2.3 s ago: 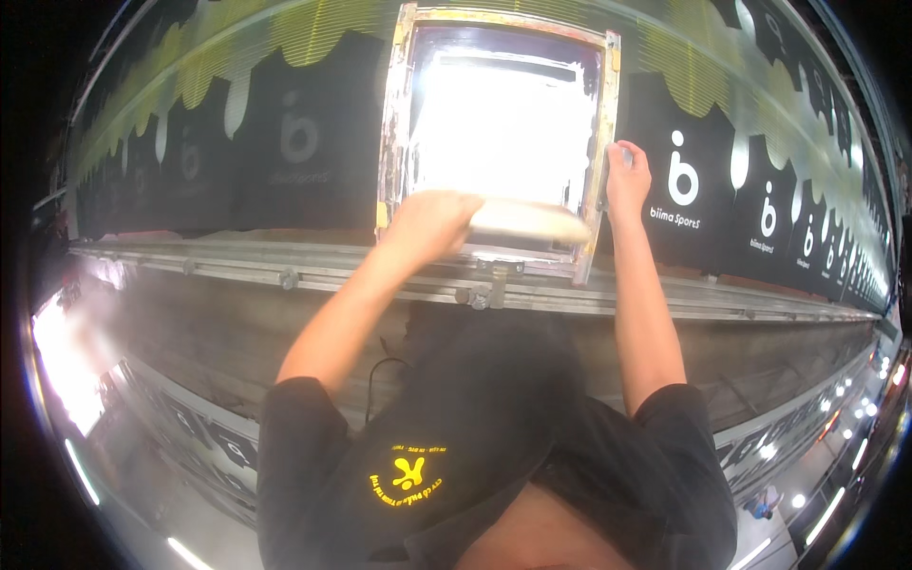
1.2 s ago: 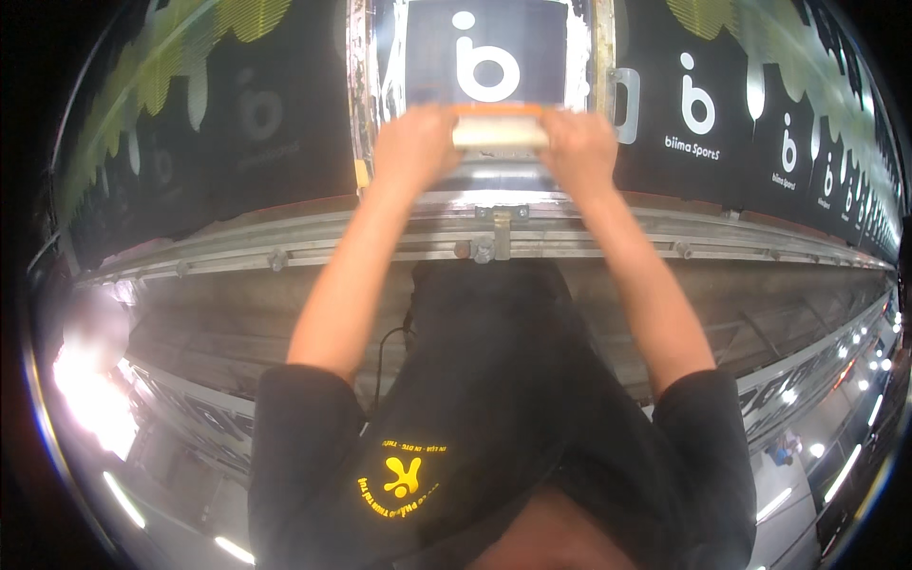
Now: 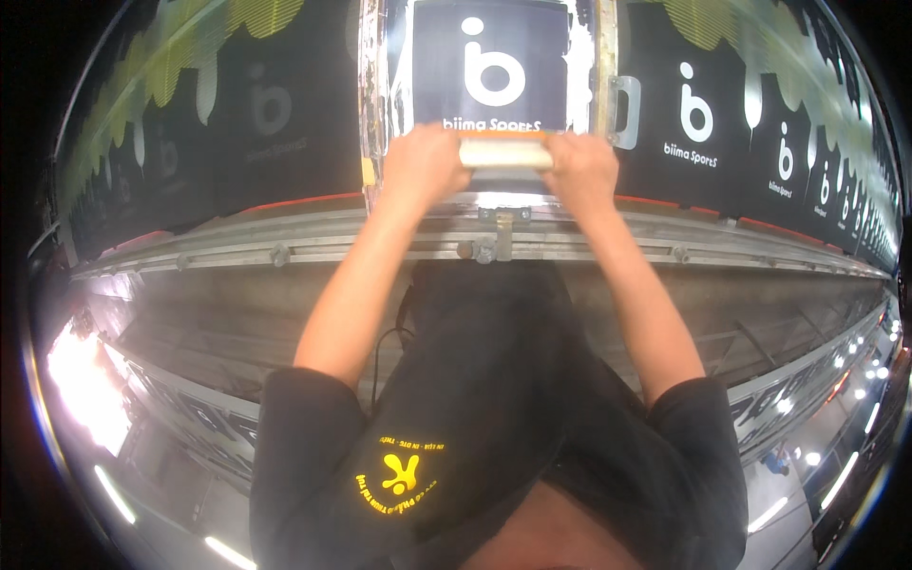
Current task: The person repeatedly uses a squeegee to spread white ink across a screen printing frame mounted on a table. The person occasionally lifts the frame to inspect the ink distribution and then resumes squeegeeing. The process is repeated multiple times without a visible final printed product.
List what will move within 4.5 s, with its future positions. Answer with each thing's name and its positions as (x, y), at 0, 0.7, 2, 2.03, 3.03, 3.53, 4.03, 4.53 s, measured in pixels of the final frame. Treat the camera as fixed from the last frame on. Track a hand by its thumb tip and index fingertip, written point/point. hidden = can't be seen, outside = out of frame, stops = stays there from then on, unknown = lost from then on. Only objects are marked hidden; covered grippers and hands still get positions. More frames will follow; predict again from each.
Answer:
wooden squeegee with orange blade: (500, 151) (510, 56) (493, 152) (493, 145) (488, 174) (359, 200) (258, 136) (286, 21)
screen printing frame: (489, 78) (489, 78) (489, 78) (489, 78) (493, 83) (360, 88) (277, 94) (287, 106)
left hand: (457, 164)/(448, 149) (475, 72)/(450, 61) (473, 174)/(437, 145) (476, 165)/(441, 133) (444, 184)/(474, 154) (324, 218)/(334, 186) (235, 152)/(243, 132) (263, 38)/(257, 33)
right hand: (543, 163)/(548, 149) (552, 77)/(565, 65) (512, 175)/(543, 152) (526, 153)/(552, 142) (641, 58)/(636, 66) (500, 52)/(511, 50) (368, 64)/(386, 58) (321, 18)/outside

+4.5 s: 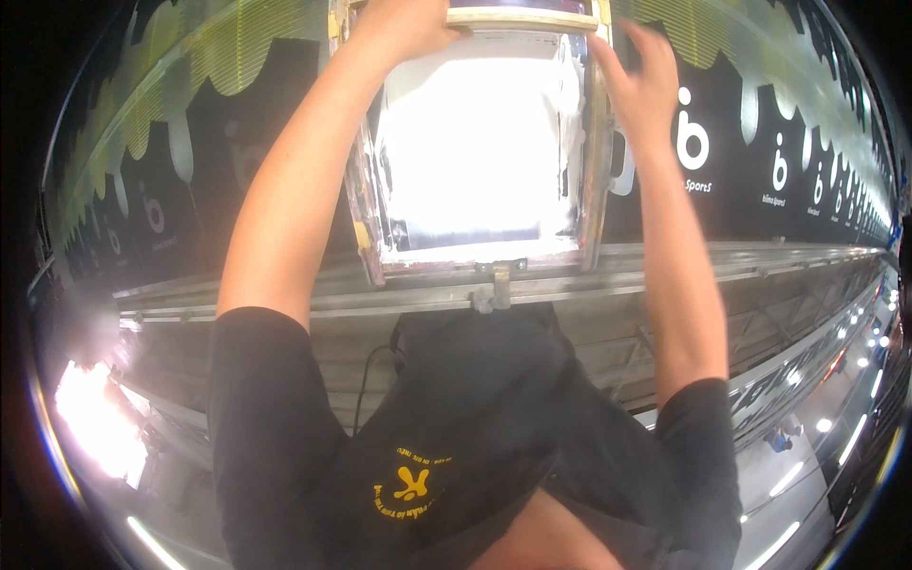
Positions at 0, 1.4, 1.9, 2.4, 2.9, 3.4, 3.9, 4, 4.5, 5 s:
wooden squeegee with orange blade: (496, 21) (503, 66) (504, 262) (505, 43) (511, 210) (526, 210) (521, 82) (520, 44) (507, 153) (422, 264)
screen printing frame: (479, 131) (479, 131) (479, 131) (479, 131) (479, 131) (479, 131) (479, 131) (479, 131) (501, 152) (409, 164)
left hand: (457, 33)/(432, 22) (472, 83)/(444, 72) (464, 286)/(472, 252) (472, 77)/(451, 63) (474, 219)/(469, 201) (513, 237)/(482, 209) (501, 112)/(463, 75) (494, 70)/(460, 42) (470, 172)/(487, 139) (395, 278)/(410, 251)
right hand: (591, 49)/(617, 37) (525, 84)/(553, 72) (553, 272)/(550, 261) (544, 69)/(572, 57) (552, 212)/(564, 206) (545, 233)/(578, 207) (665, 122)/(659, 131) (656, 122)/(653, 128) (654, 114)/(649, 114) (582, 103)/(584, 99)

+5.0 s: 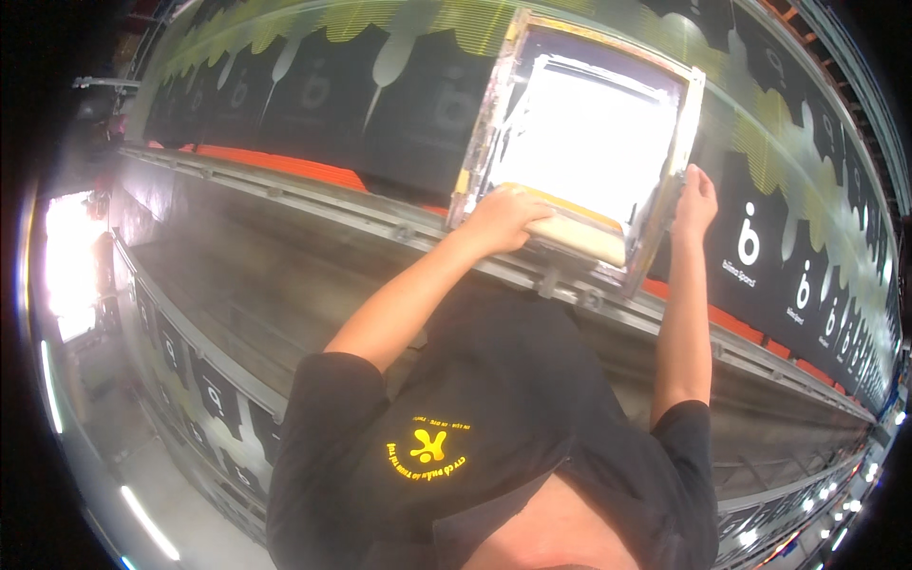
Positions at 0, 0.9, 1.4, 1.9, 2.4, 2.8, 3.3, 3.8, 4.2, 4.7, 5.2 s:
wooden squeegee with orange blade: (553, 227) (475, 43) (445, 102) (416, 171) (470, 42) (422, 165) (420, 169) (468, 51) (411, 176) (414, 155) (471, 38)
screen printing frame: (581, 151) (434, 105) stops
left hand: (524, 229)/(549, 211) (453, 49)/(453, 41) (439, 58)/(431, 45) (391, 170)/(386, 157) (445, 45)/(433, 35) (389, 167)/(394, 148) (385, 171)/(379, 158) (439, 57)/(425, 47) (390, 174)/(382, 160) (389, 169)/(385, 152) (447, 45)/(436, 34)
right hand: (691, 165)/(689, 167) (550, 121)/(566, 126) (494, 67)/(517, 63) (451, 185)/(458, 173) (491, 57)/(518, 55) (459, 185)/(463, 170) (456, 190)/(461, 175) (487, 68)/(514, 65) (442, 193)/(451, 180) (419, 173)/(461, 168) (585, 123)/(581, 139)

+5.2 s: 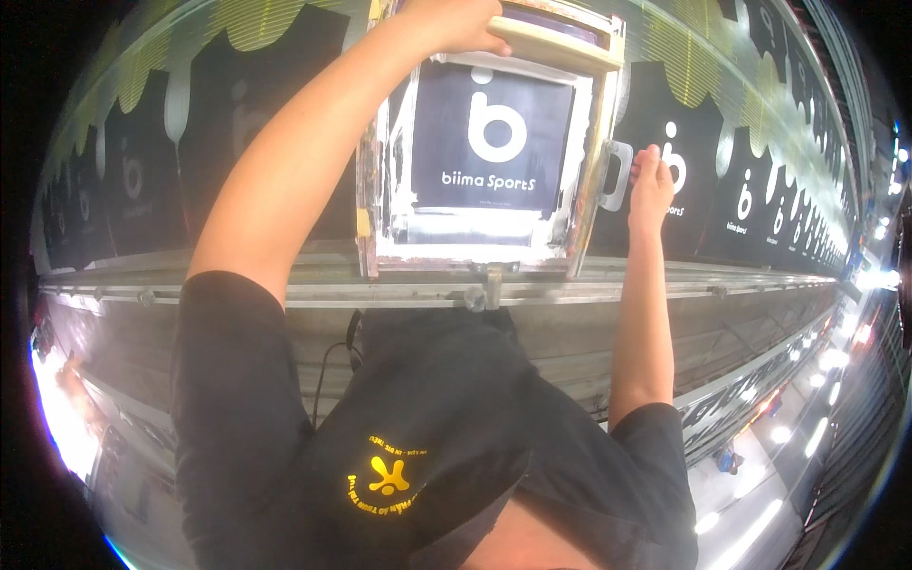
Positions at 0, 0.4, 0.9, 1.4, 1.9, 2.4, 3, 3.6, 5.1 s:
wooden squeegee with orange blade: (530, 41) (518, 76) (456, 240) (295, 240) (365, 151) (400, 130) (320, 148) (333, 47) (335, 54)
screen printing frame: (492, 135) (498, 137) (468, 140) (312, 132) (330, 136) stops
left hand: (497, 51)/(469, 29) (474, 84)/(498, 68) (419, 251)/(445, 226) (280, 249)/(292, 229) (353, 140)/(371, 142) (397, 113)/(411, 118) (291, 132)/(309, 128) (300, 65)/(290, 58) (308, 72)/(296, 62)
right hand: (653, 146)/(638, 151) (639, 133)/(635, 132) (633, 113)/(628, 111) (436, 111)/(444, 108) (448, 112)/(459, 112) (448, 111)/(459, 114) (450, 112)/(463, 110) (391, 54)/(430, 34) (354, 67)/(390, 57)

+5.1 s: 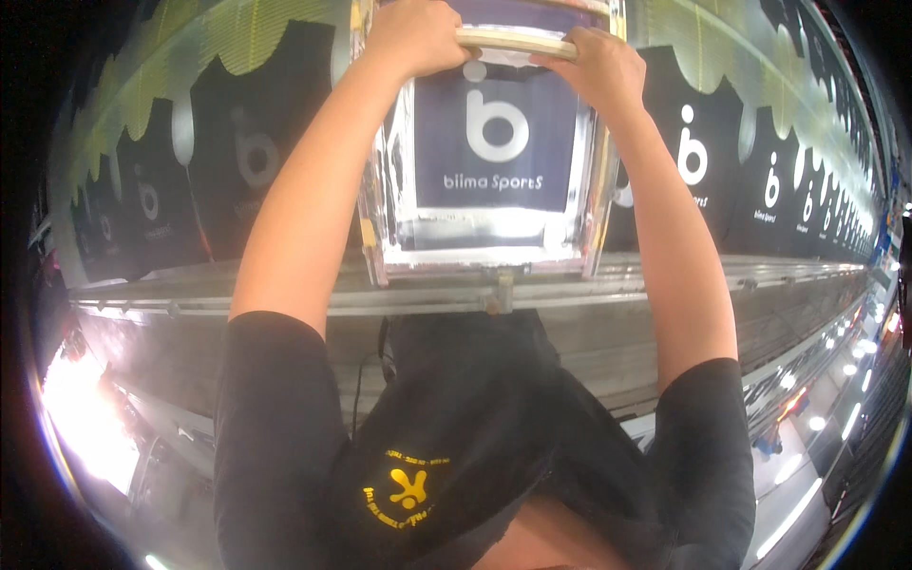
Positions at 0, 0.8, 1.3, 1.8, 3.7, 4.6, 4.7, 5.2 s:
wooden squeegee with orange blade: (509, 43) (494, 276) (506, 15) (499, 229) (451, 247) (273, 107) (273, 67) (274, 55)
screen printing frame: (492, 137) (492, 137) (492, 137) (492, 137) (447, 135) (278, 137) stops
left hand: (473, 58)/(448, 43) (444, 290)/(448, 260) (476, 34)/(447, 22) (461, 240)/(451, 217) (413, 263)/(431, 239) (247, 126)/(255, 112) (252, 85)/(256, 73) (250, 80)/(239, 72)
right hand: (535, 62)/(574, 59) (540, 289)/(547, 276) (544, 37)/(574, 31) (536, 237)/(556, 224) (627, 98)/(621, 101) (382, 92)/(397, 93) (387, 96)/(402, 99) (296, 63)/(325, 44)

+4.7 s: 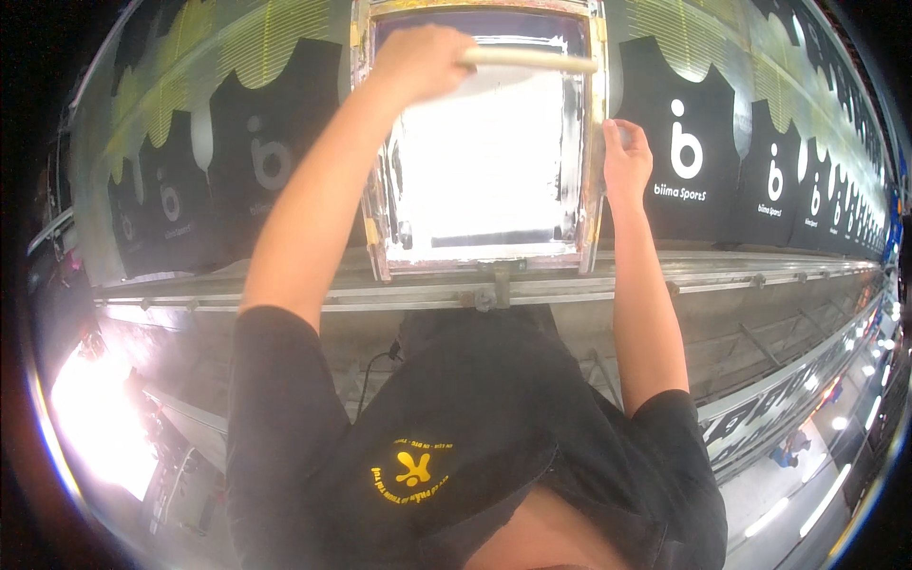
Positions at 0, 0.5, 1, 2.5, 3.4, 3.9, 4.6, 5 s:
wooden squeegee with orange blade: (503, 60) (501, 47) (496, 237) (502, 157) (510, 222) (509, 175) (497, 103) (464, 252)
left hand: (470, 71)/(470, 59) (468, 65)/(435, 51) (458, 256)/(456, 223) (474, 179)/(442, 167) (489, 244)/(455, 231) (491, 198)/(457, 163) (468, 125)/(466, 97) (428, 265)/(444, 240)
right hand: (605, 124)/(609, 129) (535, 66)/(560, 56) (543, 250)/(540, 228) (533, 174)/(565, 162) (531, 237)/(559, 224) (615, 141)/(613, 148) (635, 114)/(632, 117) (623, 102)/(627, 97)

